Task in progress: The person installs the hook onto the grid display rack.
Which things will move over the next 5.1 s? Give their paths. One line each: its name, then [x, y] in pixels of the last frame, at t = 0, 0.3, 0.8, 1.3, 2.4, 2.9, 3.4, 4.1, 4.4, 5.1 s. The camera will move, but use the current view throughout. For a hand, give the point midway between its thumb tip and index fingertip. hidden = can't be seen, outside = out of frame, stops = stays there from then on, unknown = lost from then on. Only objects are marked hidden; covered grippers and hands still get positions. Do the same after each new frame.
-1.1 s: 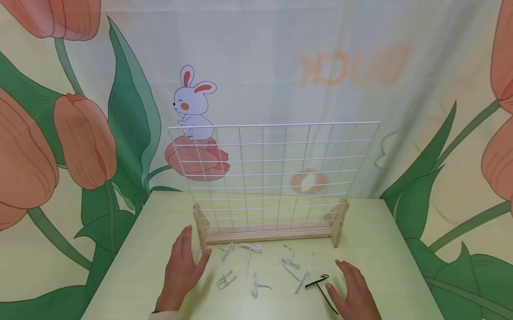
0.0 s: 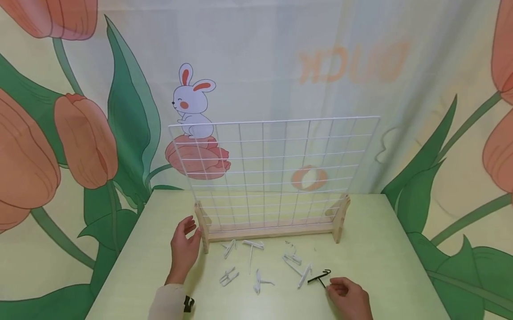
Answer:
black metal hook: [321, 280] [320, 280] [320, 281] [320, 280] [321, 279] [323, 280] [324, 261] [329, 226] [330, 213] [334, 186]
right hand: [323, 274] [324, 278] [323, 285] [323, 283] [324, 282] [327, 280] [330, 261] [334, 230] [336, 219] [338, 193]

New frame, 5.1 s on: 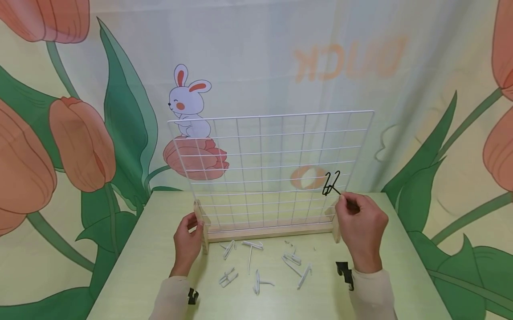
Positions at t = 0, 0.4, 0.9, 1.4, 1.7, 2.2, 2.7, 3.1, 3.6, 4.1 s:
black metal hook: [332, 186] [332, 170] [334, 161] [332, 158] [333, 159] [332, 161] [333, 162] [333, 163] stops
right hand: [336, 193] [336, 179] [336, 170] [334, 165] [333, 167] [332, 169] [331, 168] [333, 177] [326, 196] [306, 217]

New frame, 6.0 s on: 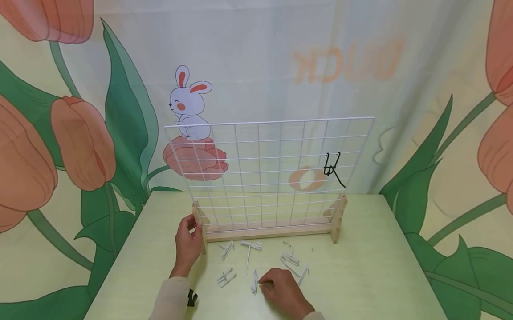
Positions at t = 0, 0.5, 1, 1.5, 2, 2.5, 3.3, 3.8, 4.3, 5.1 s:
short white hook: [256, 282] [256, 282] [255, 281] [255, 283] [254, 281] [258, 270] [261, 256] [267, 243] [276, 230] [288, 208]
right hand: [260, 276] [261, 273] [260, 273] [259, 275] [260, 270] [263, 263] [266, 253] [274, 240] [279, 227] [291, 207]

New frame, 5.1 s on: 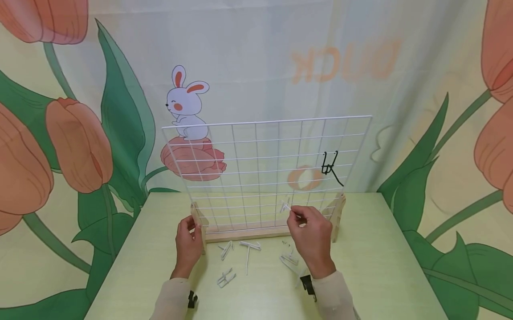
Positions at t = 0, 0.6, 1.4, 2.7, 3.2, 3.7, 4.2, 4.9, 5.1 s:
short white hook: [286, 207] [287, 188] [289, 176] [291, 182] stops
right hand: [289, 207] [290, 191] [292, 178] [288, 184] [293, 206] [298, 224] [301, 236] [302, 249] [303, 252]

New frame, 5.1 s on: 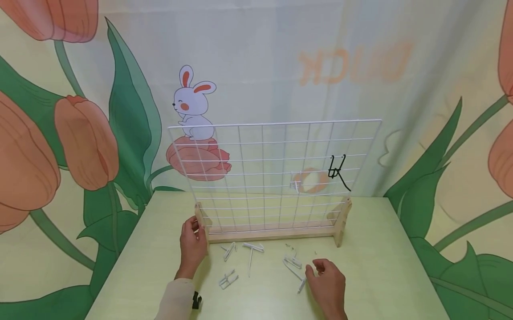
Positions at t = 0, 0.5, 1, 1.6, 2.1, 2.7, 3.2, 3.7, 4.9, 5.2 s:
right hand: [307, 256] [303, 261] [303, 263] [302, 263] [303, 262] [300, 261] [299, 263] [297, 265] [303, 275] [303, 280]

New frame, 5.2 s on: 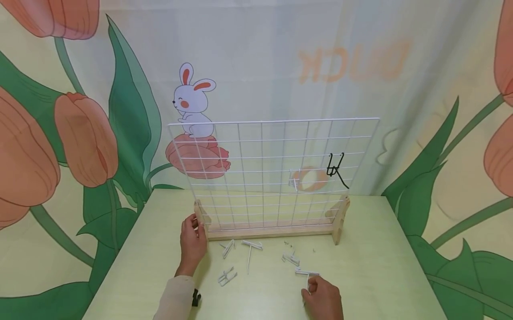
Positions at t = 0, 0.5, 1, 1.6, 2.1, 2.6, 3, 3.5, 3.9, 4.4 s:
long white hook: [308, 277] [306, 276] [305, 276] [304, 275] [303, 274] [303, 276] [303, 275] [298, 266] [294, 258] [291, 245]
right hand: [301, 277] [304, 277] [307, 274] [303, 270] [302, 269] [302, 270] [302, 268] [300, 262] [297, 254] [289, 240]

